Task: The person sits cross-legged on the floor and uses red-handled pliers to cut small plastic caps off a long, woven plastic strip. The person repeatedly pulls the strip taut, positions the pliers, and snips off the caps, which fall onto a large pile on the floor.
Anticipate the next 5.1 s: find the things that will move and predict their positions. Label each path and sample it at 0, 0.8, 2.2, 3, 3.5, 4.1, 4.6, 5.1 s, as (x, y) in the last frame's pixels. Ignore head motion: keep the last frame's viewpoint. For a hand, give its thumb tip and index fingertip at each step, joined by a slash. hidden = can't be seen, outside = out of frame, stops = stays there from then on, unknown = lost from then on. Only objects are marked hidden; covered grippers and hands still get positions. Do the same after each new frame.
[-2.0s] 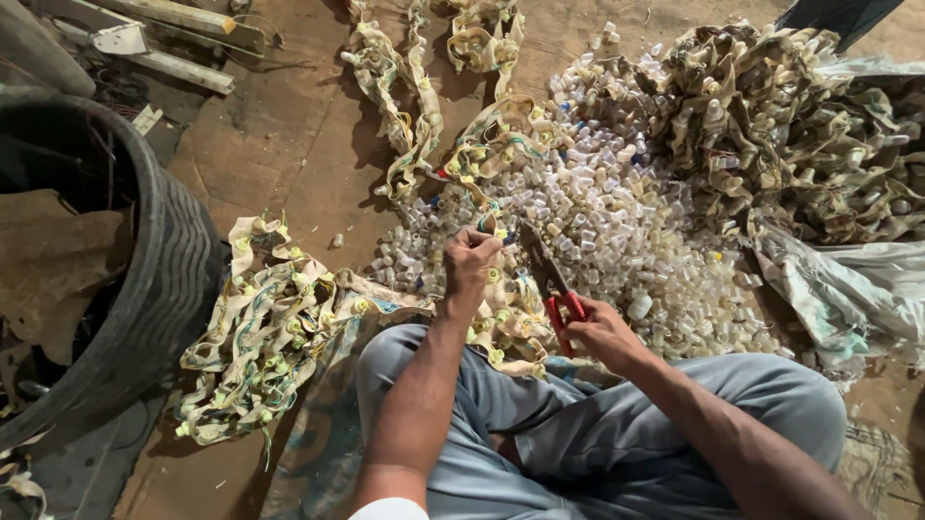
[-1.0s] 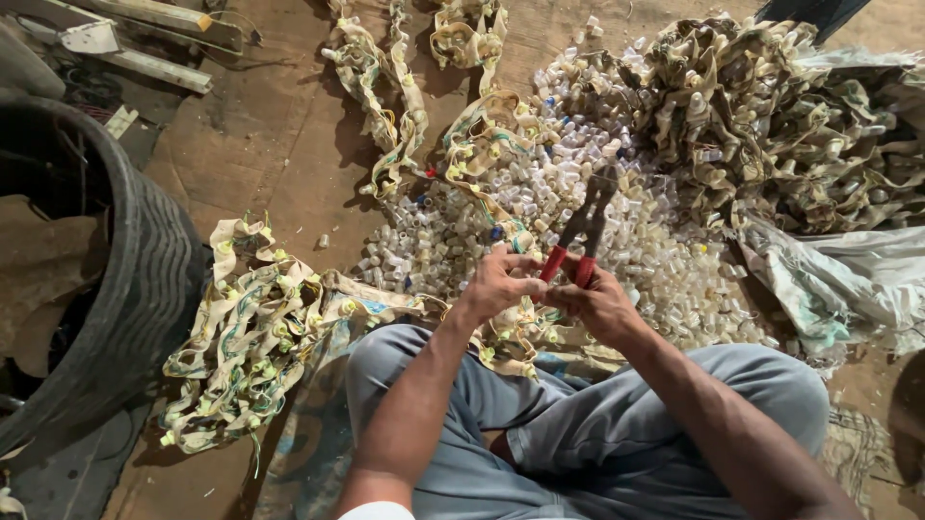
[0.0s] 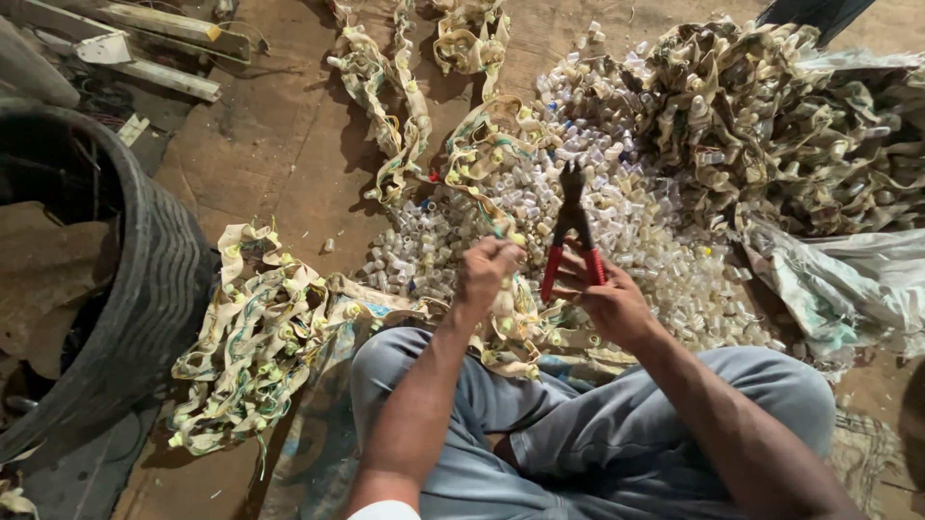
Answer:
red-handled pliers: (572, 231) (536, 283) (549, 280) (555, 271) (549, 274) (553, 263) (534, 281) (535, 282)
long woven plastic strip with caps: (506, 243) (495, 238) (476, 242) (482, 236) (484, 236) (486, 238) stops
left hand: (516, 253)/(517, 250) (507, 249)/(505, 244) (471, 234)/(476, 227) (487, 231)/(489, 236) (488, 234)/(490, 238) (488, 233)/(491, 235) (493, 236)/(495, 238) (497, 240)/(499, 244)
right hand: (581, 297)/(568, 247) (550, 340)/(555, 334) (553, 305)/(562, 319) (546, 310)/(546, 308) (557, 317)/(562, 309) (553, 313)/(551, 298) (551, 330)/(552, 319) (554, 327)/(557, 317)

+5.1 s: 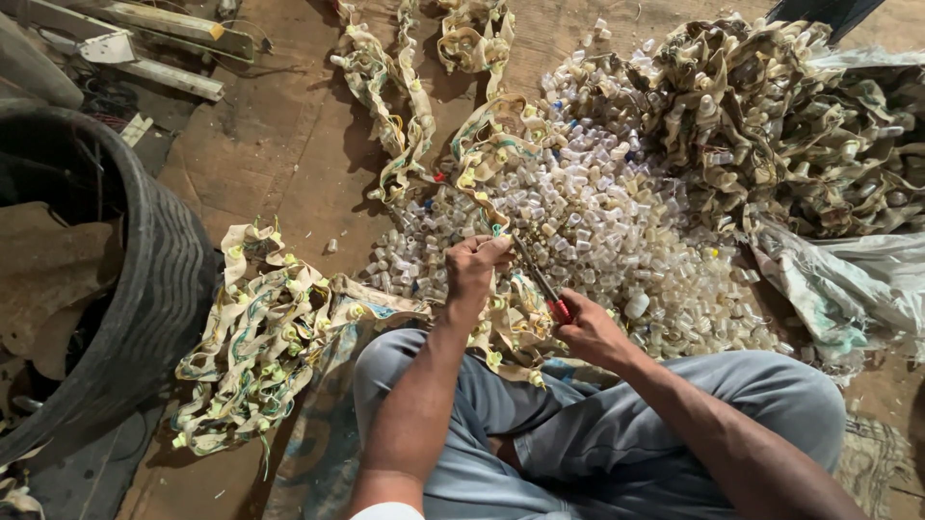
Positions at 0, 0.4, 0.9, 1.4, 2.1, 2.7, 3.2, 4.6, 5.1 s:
red-handled pliers: (541, 282) (541, 276) (548, 282) (551, 276) (562, 266) (538, 281) (543, 273) (538, 279) (536, 283)
left hand: (502, 239)/(505, 242) (498, 243)/(504, 241) (484, 235)/(490, 234) (481, 236)/(486, 235) (495, 239)/(494, 240) (485, 238)/(490, 236) (494, 240)/(498, 236) (497, 244)/(499, 243) (497, 248)/(501, 250)
right hand: (559, 327)/(563, 317) (555, 314)/(560, 299) (547, 308)/(556, 305) (550, 308)/(549, 310) (559, 302)/(553, 291) (547, 322)/(544, 316) (554, 316)/(544, 278) (554, 316)/(538, 275) (550, 314)/(541, 283)

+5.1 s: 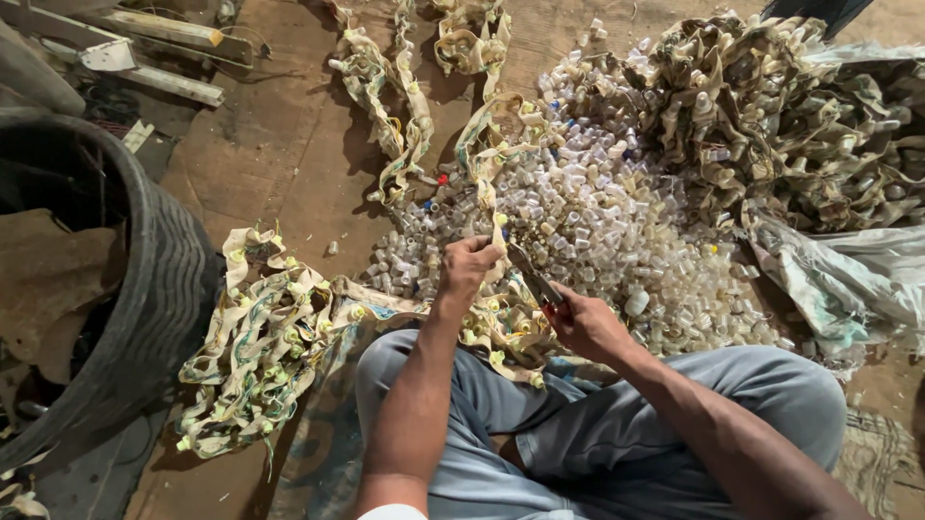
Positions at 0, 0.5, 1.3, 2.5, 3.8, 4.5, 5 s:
red-handled pliers: (536, 283) (536, 283) (552, 295) (547, 276) stops
left hand: (498, 248)/(501, 250) (500, 252)/(499, 253) (489, 253)/(489, 237) (498, 240)/(500, 246) (516, 248)/(511, 259) (502, 249)/(504, 257) (511, 249)/(504, 261)
right hand: (551, 314)/(542, 283) (551, 323)/(544, 292) (549, 309)/(554, 312) (571, 310)/(562, 264) (571, 315)/(560, 268) (562, 309)/(557, 278) (558, 313)/(554, 269)

